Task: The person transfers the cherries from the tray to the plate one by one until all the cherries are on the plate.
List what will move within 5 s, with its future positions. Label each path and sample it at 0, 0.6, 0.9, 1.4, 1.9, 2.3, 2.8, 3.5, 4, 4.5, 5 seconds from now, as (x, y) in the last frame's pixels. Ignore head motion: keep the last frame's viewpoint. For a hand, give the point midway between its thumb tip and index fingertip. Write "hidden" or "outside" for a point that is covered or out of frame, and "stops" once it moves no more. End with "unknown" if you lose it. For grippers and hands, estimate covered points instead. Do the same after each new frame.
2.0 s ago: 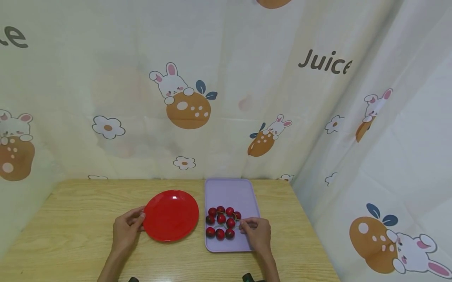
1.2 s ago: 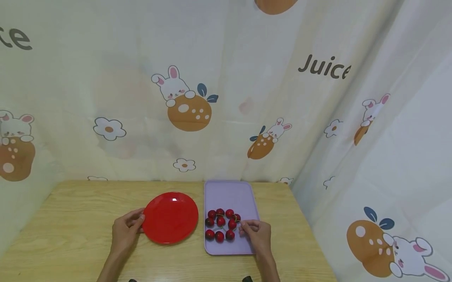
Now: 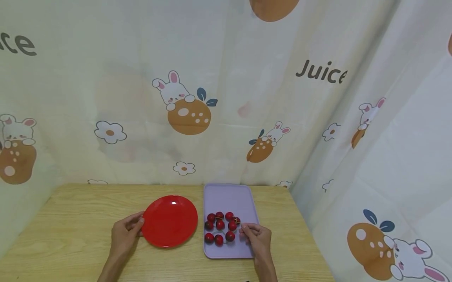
pair of red cherries on joined stems: (232, 231) (230, 231) (230, 230) (228, 230) (226, 229) (225, 229) (222, 229) (219, 228) (218, 227) (216, 225) (214, 224)
right hand: (249, 222) (247, 222) (247, 222) (245, 221) (243, 220) (242, 220) (240, 220) (237, 219) (236, 219) (233, 217) (232, 216)

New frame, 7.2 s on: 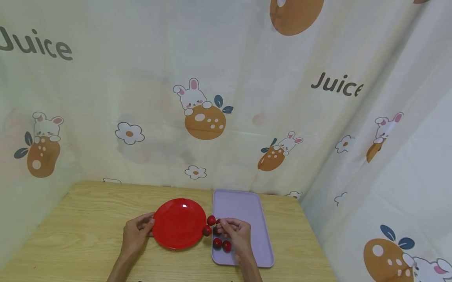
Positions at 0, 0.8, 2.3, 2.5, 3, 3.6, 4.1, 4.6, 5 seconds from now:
pair of red cherries on joined stems: (210, 226) (206, 226) (197, 226) (196, 227) (192, 227) (189, 226) (186, 225) (183, 224) (181, 222)
right hand: (228, 218) (225, 218) (217, 218) (216, 218) (212, 218) (209, 216) (206, 215) (203, 214) (202, 212)

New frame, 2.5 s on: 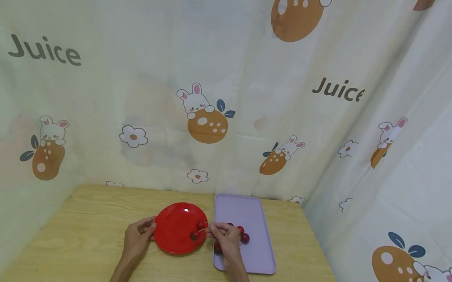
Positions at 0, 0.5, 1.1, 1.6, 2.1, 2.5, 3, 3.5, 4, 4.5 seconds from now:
pair of red cherries on joined stems: (198, 230) (194, 231) (191, 229) (188, 229) (185, 227) (183, 225) (179, 227) (176, 227) (173, 227) (171, 228)
right hand: (217, 222) (214, 222) (210, 219) (208, 218) (205, 217) (204, 215) (199, 216) (196, 216) (194, 216) (192, 216)

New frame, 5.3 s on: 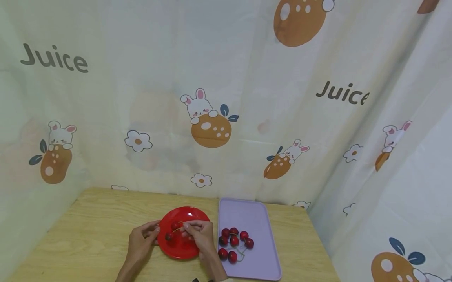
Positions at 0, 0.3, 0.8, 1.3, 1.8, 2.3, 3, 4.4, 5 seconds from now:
right hand: (192, 220) (192, 220) (190, 220) (189, 222) (188, 222) (189, 224) (191, 224) (222, 220) (243, 228)

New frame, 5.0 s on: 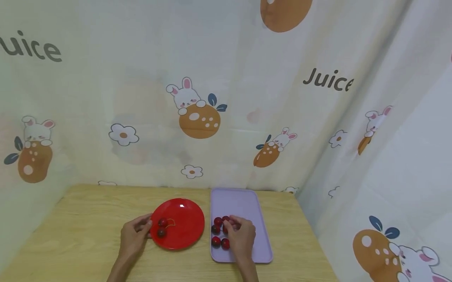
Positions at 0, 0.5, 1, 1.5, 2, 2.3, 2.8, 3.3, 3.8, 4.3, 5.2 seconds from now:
right hand: (235, 216) (243, 222) (246, 230) (243, 235) (242, 237) (242, 236) (242, 236) (243, 232) stops

